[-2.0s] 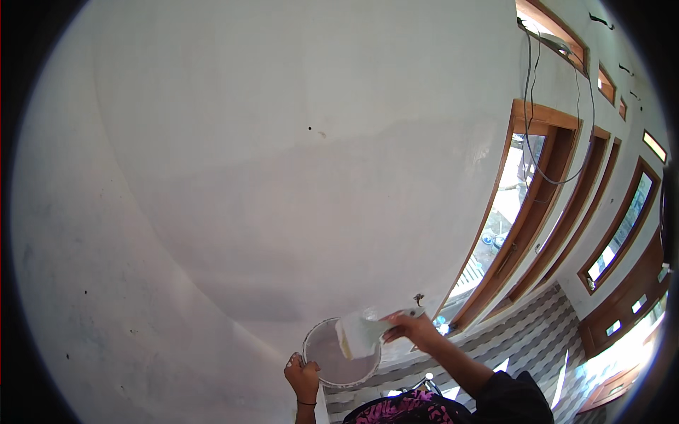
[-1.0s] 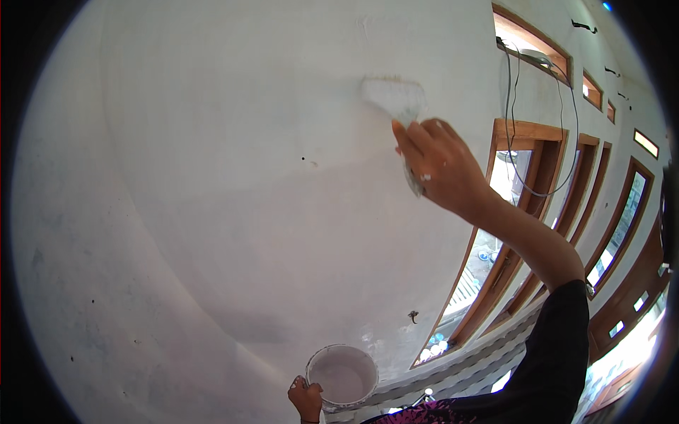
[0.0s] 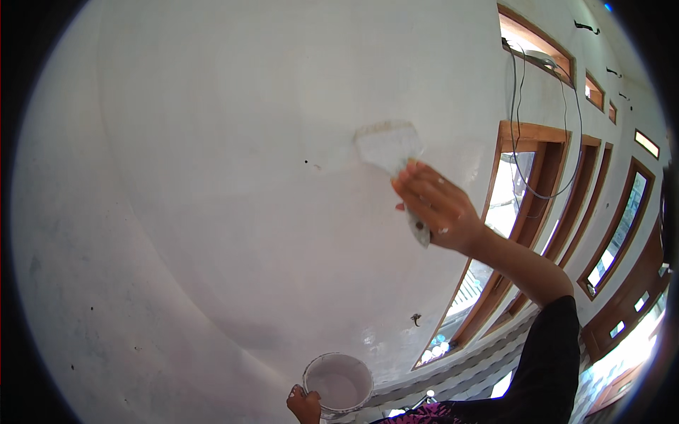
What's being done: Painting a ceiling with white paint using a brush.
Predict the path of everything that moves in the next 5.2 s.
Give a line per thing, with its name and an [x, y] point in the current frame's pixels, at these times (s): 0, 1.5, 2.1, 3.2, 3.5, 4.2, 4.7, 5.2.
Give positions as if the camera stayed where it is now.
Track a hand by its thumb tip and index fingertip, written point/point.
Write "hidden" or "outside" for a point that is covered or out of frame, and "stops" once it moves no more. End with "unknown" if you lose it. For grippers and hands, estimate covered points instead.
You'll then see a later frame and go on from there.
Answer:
wide pale green paintbrush: [397, 162] [427, 180] [356, 372] [382, 338] [399, 293] [390, 22] [400, 44] [412, 70]
small paint bucket: [337, 384] [342, 378] [341, 375] [354, 364] [358, 359] [355, 362] stops
left hand: [313, 396]/[304, 399] [317, 389]/[307, 391] [325, 385]/[313, 379] [326, 375]/[316, 378] [325, 372]/[315, 375] [325, 373]/[311, 377] [325, 376]/[312, 380] [323, 379]/[311, 382]
right hand: [405, 207]/[397, 184] [435, 214]/[430, 202] [357, 370]/[356, 367] [404, 323]/[400, 321] [432, 274]/[423, 271] outside outside [427, 70]/[413, 61]

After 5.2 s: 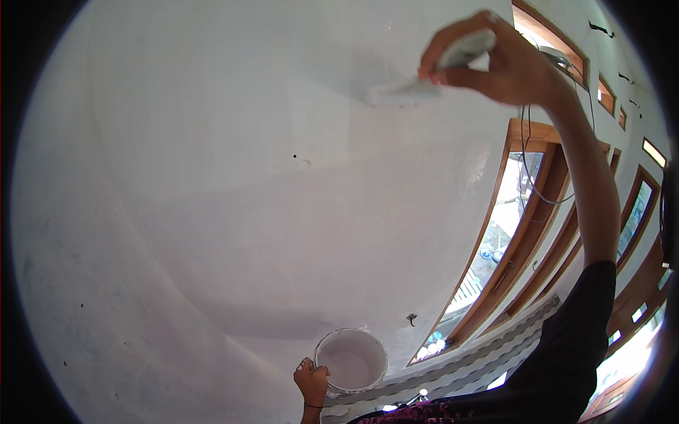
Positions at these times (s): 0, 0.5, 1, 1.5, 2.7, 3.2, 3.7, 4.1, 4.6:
wide pale green paintbrush: [426, 81] [391, 44] [358, 16] [397, 176] [449, 146] [455, 98] [455, 135] [453, 163] [421, 24]

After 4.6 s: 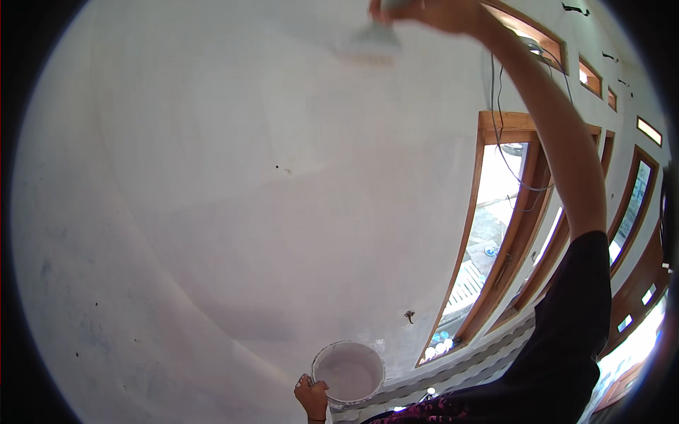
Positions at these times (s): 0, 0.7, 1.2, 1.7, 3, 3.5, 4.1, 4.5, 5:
wide pale green paintbrush: [379, 30] [378, 173] [330, 38] [312, 37] [335, 164] [342, 173] [351, 183] [340, 119] [324, 33]
small paint bucket: [348, 372] [344, 373] [343, 373] [342, 374] [334, 378] [336, 375] [340, 377] [344, 373] [338, 377]
right hand: [388, 12]/[384, 6] [402, 205]/[387, 199] [333, 16]/[330, 9] [326, 71]/[314, 62] [343, 156]/[339, 148] outside [363, 188]/[349, 182] outside [331, 31]/[313, 23]

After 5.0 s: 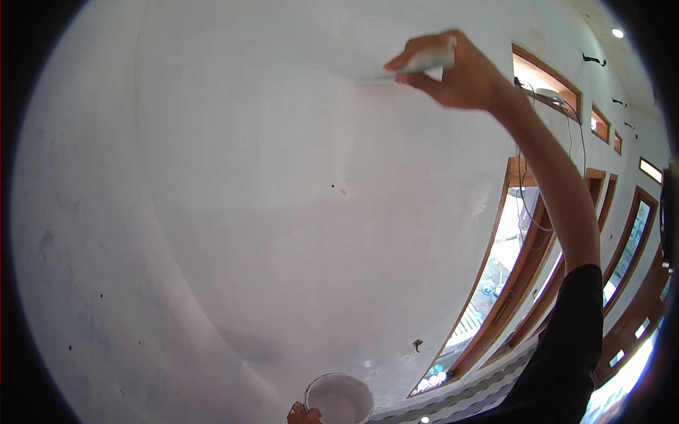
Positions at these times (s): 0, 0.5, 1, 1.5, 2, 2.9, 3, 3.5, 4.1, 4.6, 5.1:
wide pale green paintbrush: [401, 71] [432, 45] [419, 73] outside outside [390, 236] [392, 234] [397, 239] [402, 243] [465, 132] [473, 103]
small paint bucket: [339, 401] [336, 400] [335, 401] [331, 405] [331, 404] [327, 410] [329, 410] [336, 412] [328, 417] [331, 416] [335, 417]
left hand: [316, 411]/[314, 413] [312, 413]/[310, 411] [309, 412]/[305, 415] [307, 418]/[302, 421] [306, 416]/[302, 418] [305, 422]/[302, 423] [305, 420]/[304, 421] outside outside outside outside
right hand: [406, 70]/[393, 59] [439, 52]/[432, 42] [421, 72]/[415, 63] outside outside [402, 236]/[385, 228] [403, 235]/[388, 228] outside [413, 255]/[402, 248] [474, 130]/[465, 117] [467, 100]/[467, 91]

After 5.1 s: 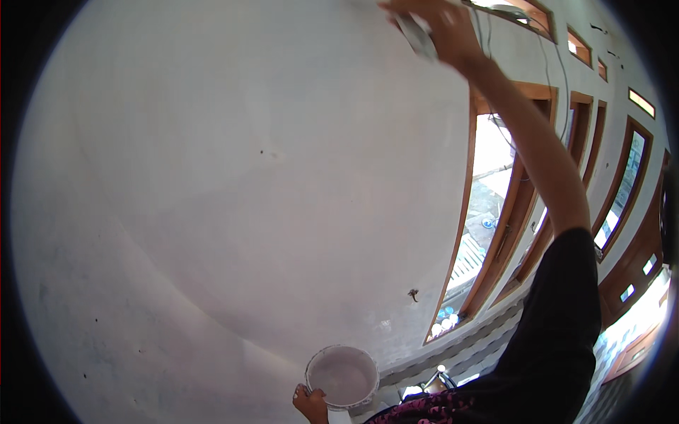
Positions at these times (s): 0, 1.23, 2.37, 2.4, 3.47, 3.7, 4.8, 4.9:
wide pale green paintbrush: [403, 19] [338, 366] [359, 350] [361, 351] [280, 101] [256, 45] hidden hidden
small paint bucket: [342, 376] [331, 375] [343, 368] [345, 367] [333, 351] [329, 358] [336, 371] [336, 370]
left hand: [321, 390]/[314, 393] [318, 387]/[308, 383] [315, 380]/[305, 385] [313, 380]/[303, 384] [301, 369]/[288, 371] [301, 376]/[287, 380] [313, 389]/[300, 395] [314, 388]/[301, 394]
right hand: [396, 18]/[393, 8] [340, 369]/[340, 363] [364, 347]/[365, 344] [365, 343]/[366, 340] [280, 83]/[283, 82] [255, 21]/[265, 17] outside outside

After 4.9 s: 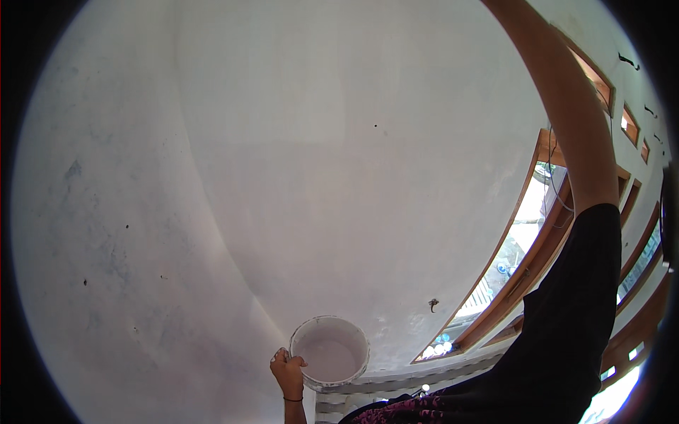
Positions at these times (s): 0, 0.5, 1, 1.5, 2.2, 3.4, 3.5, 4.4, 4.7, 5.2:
wide pale green paintbrush: hidden [391, 121] [391, 119] [382, 142] [366, 179] [368, 217] [365, 249] [341, 160] [332, 126] [321, 173]
small paint bucket: [329, 351] [331, 348] [331, 347] [333, 349] [328, 363] [323, 374] [323, 373] [322, 374] [321, 374] [320, 379]
left hand: [301, 362]/[285, 364] [302, 358]/[288, 360] [304, 358]/[288, 358] [306, 360]/[290, 360] [300, 375]/[288, 379] [297, 387]/[282, 390] [298, 387]/[283, 389] unknown
right hand: outside [402, 143]/[387, 134] [395, 118]/[390, 111] outside [382, 179]/[373, 177] [375, 245]/[365, 238] [373, 272]/[364, 264] outside [338, 160]/[324, 151] [325, 175]/[322, 175]

